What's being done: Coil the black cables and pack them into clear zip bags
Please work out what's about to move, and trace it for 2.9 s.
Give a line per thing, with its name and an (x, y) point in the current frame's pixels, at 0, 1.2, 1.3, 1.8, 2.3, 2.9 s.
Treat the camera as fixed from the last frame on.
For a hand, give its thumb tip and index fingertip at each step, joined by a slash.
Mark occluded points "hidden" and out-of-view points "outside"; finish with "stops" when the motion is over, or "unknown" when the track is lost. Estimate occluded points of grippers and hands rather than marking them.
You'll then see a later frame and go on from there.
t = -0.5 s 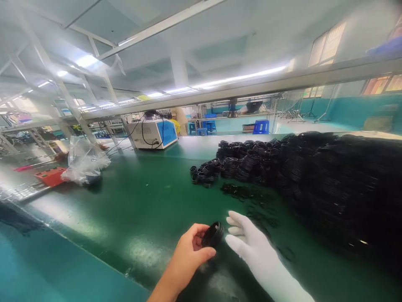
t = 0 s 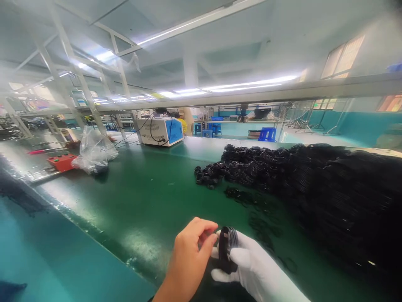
coiled black cable: (227, 249) (226, 254) (228, 255) (225, 247) (223, 245) (217, 258)
left hand: (214, 238)/(220, 234) (215, 233)/(226, 233) (216, 233)/(227, 234) (215, 230)/(222, 221) (215, 222)/(222, 226) (202, 237)/(207, 234)
right hand: (236, 253)/(220, 238) (225, 249)/(216, 246) (232, 235)/(218, 247) (232, 233)/(218, 241) (229, 249)/(216, 244) (232, 272)/(218, 234)

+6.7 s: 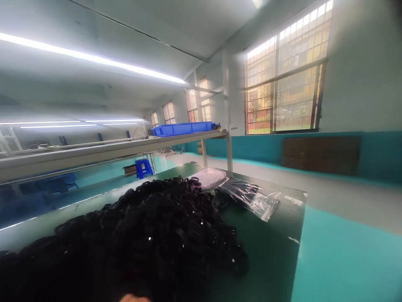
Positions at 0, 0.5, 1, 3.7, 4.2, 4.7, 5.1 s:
stack of coiled black cables: hidden hidden hidden (252, 292) (252, 292) (252, 292) (253, 235)
clear zip bag of black cables: (249, 197) (249, 197) (248, 194) (270, 185) stops

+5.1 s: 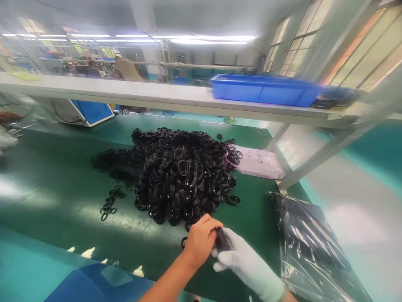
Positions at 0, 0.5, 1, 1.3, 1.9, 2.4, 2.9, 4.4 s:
stack of coiled black cables: (223, 242) (236, 248) (233, 249) (225, 248) (231, 253) (233, 249) (230, 250) (232, 254)
coiled black cable: (185, 243) (185, 243) (193, 245) (214, 252) (230, 250) hidden hidden hidden
coiled black cable: hidden hidden (205, 229) (205, 229) (205, 229) (206, 227) (219, 255) hidden
left hand: (211, 232)/(225, 228) (213, 233)/(221, 227) (193, 252)/(189, 237) (205, 264)/(214, 235) (231, 267)/(232, 238) (211, 241)/(210, 231) (211, 263)/(218, 244) (232, 266)/(231, 237)
right hand: (220, 255)/(213, 233) (236, 244)/(232, 236) (242, 259)/(234, 243) (235, 249)/(233, 244) (239, 247)/(236, 244) (238, 254)/(235, 245) (237, 257)/(236, 243) (241, 245)/(236, 241)

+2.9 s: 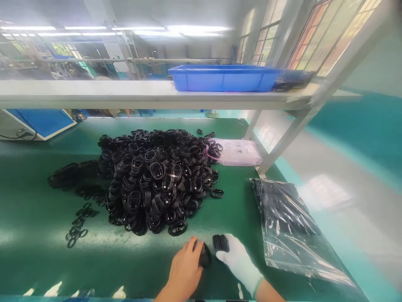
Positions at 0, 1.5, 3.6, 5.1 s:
coiled black cable: (178, 228) (178, 228) (189, 247) hidden
left hand: (198, 265)/(204, 243) (218, 263)/(216, 233) (191, 262)/(202, 256) (198, 265)/(203, 236)
right hand: (222, 252)/(222, 237) (226, 238)/(222, 236) unknown

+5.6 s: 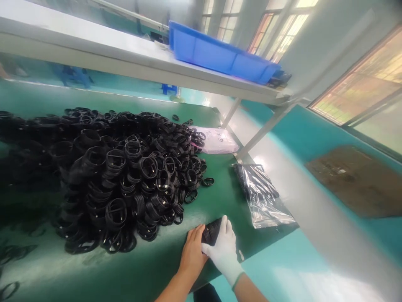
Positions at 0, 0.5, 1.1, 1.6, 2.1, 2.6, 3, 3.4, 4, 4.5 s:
stack of coiled black cables: (213, 233) (210, 230) (315, 250) (322, 207) (322, 209) (299, 212) (288, 209) (276, 203) (275, 204) (278, 208)
clear zip bag of black cables: (261, 195) (261, 195) (261, 195) (263, 189) (262, 186) (272, 187) (274, 185) (273, 185) (259, 193) (259, 190)
left hand: (202, 253)/(205, 226) (201, 243)/(203, 222) (280, 221)/(280, 208) (278, 209)/(278, 211) (272, 206)/(273, 208) (282, 196)/(281, 198) (284, 196)/(284, 197) (285, 200)/(286, 201) (275, 214)/(263, 202) (275, 213)/(267, 201)
right hand: (209, 242)/(226, 216) (211, 237)/(223, 211) (325, 247)/(301, 233) (337, 209)/(308, 197) (332, 210)/(306, 196) (306, 213)/(286, 200) (294, 210)/(279, 197) (276, 207)/(283, 196) (273, 205)/(284, 196) (288, 215)/(286, 199)

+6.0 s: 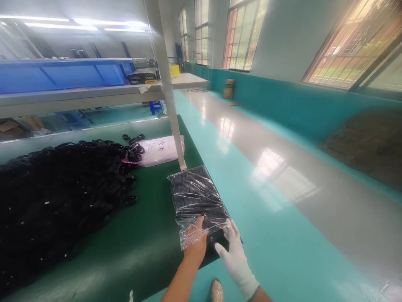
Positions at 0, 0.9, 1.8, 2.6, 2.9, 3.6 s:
left hand: (204, 231)/(201, 218) (219, 230)/(221, 216) (223, 217)/(223, 204) (209, 230)/(208, 225) (206, 232)/(206, 226) (207, 239)/(210, 236)
right hand: (224, 242)/(227, 222) (235, 222)/(235, 224) (234, 223)/(234, 226) (223, 240)/(217, 227) (221, 239)/(215, 228) (215, 239)/(209, 223)

